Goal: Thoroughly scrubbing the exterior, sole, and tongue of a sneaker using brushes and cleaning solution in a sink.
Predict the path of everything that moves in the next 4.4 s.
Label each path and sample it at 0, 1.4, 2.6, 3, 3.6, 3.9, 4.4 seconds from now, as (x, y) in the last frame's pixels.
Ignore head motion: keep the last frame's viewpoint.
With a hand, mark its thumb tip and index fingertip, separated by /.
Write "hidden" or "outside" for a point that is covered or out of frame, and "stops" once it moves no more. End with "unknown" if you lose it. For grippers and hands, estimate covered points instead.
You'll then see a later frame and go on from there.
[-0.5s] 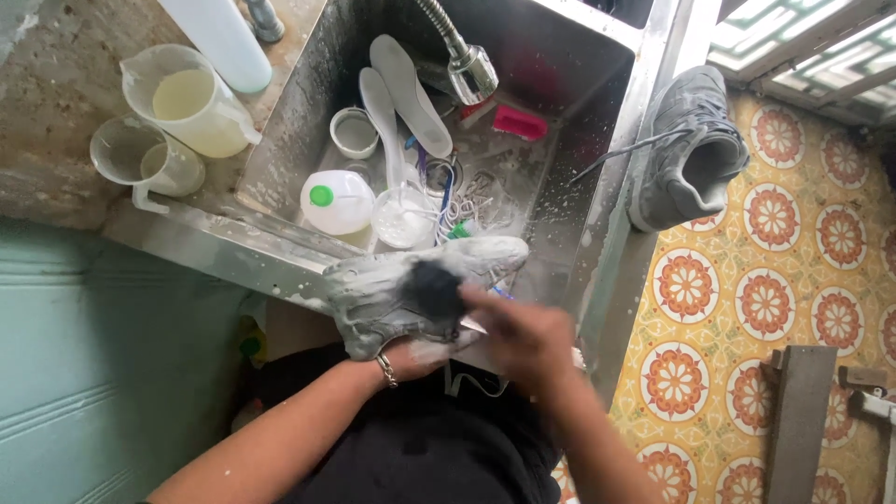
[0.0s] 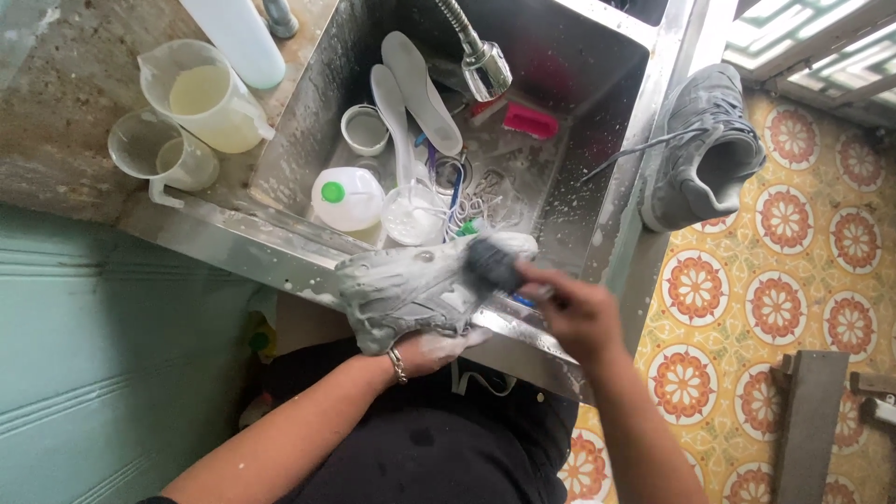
soapy gray sneaker: (424, 291) (428, 289) (429, 292) (428, 270) (447, 266) (461, 255) (452, 257)
black scrub brush: (494, 266) (461, 275) (459, 303) (519, 262) (464, 285) (430, 308) (465, 243)
left hand: (459, 332)/(479, 324) (476, 335)/(492, 323) (445, 317)/(471, 311) (486, 351)/(466, 325) (332, 263)/(409, 227) (348, 254)/(404, 217) (390, 228)/(420, 199)
right hand: (520, 303)/(511, 282) (494, 304)/(486, 288) (487, 323)/(485, 302) (525, 297)/(524, 279) (497, 322)/(491, 304) (461, 343)/(465, 315) (500, 277)/(508, 252)

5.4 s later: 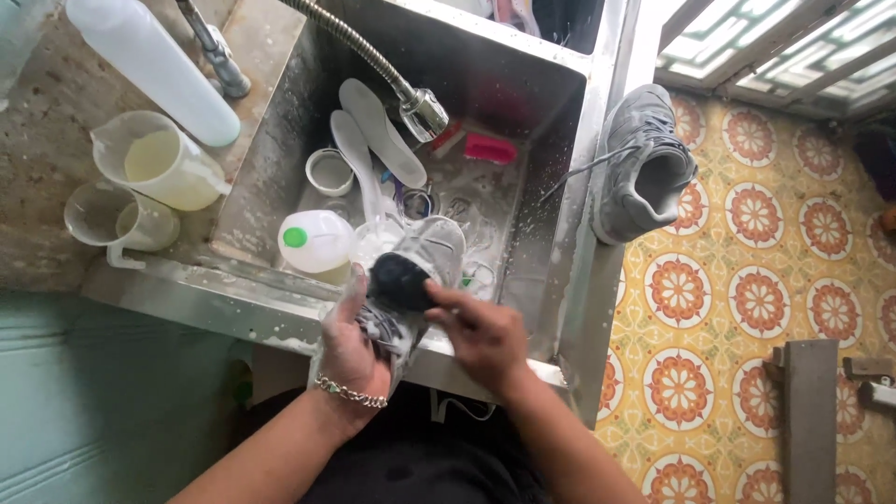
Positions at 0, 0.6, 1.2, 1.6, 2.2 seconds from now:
soapy gray sneaker: (406, 297) (416, 298) (421, 292) (381, 309) (327, 293)
black scrub brush: (402, 283) (425, 286) (410, 316) (432, 293) (381, 293)
left hand: (364, 267)/(401, 251) (375, 266)/(424, 256) (355, 261)/(426, 260) (302, 263)/(391, 261) (261, 265)/(334, 252)
right hand: (442, 298)/(441, 293) (468, 304)/(464, 293) (460, 327)/(453, 318) (463, 318)/(455, 310) (432, 301)/(418, 287)

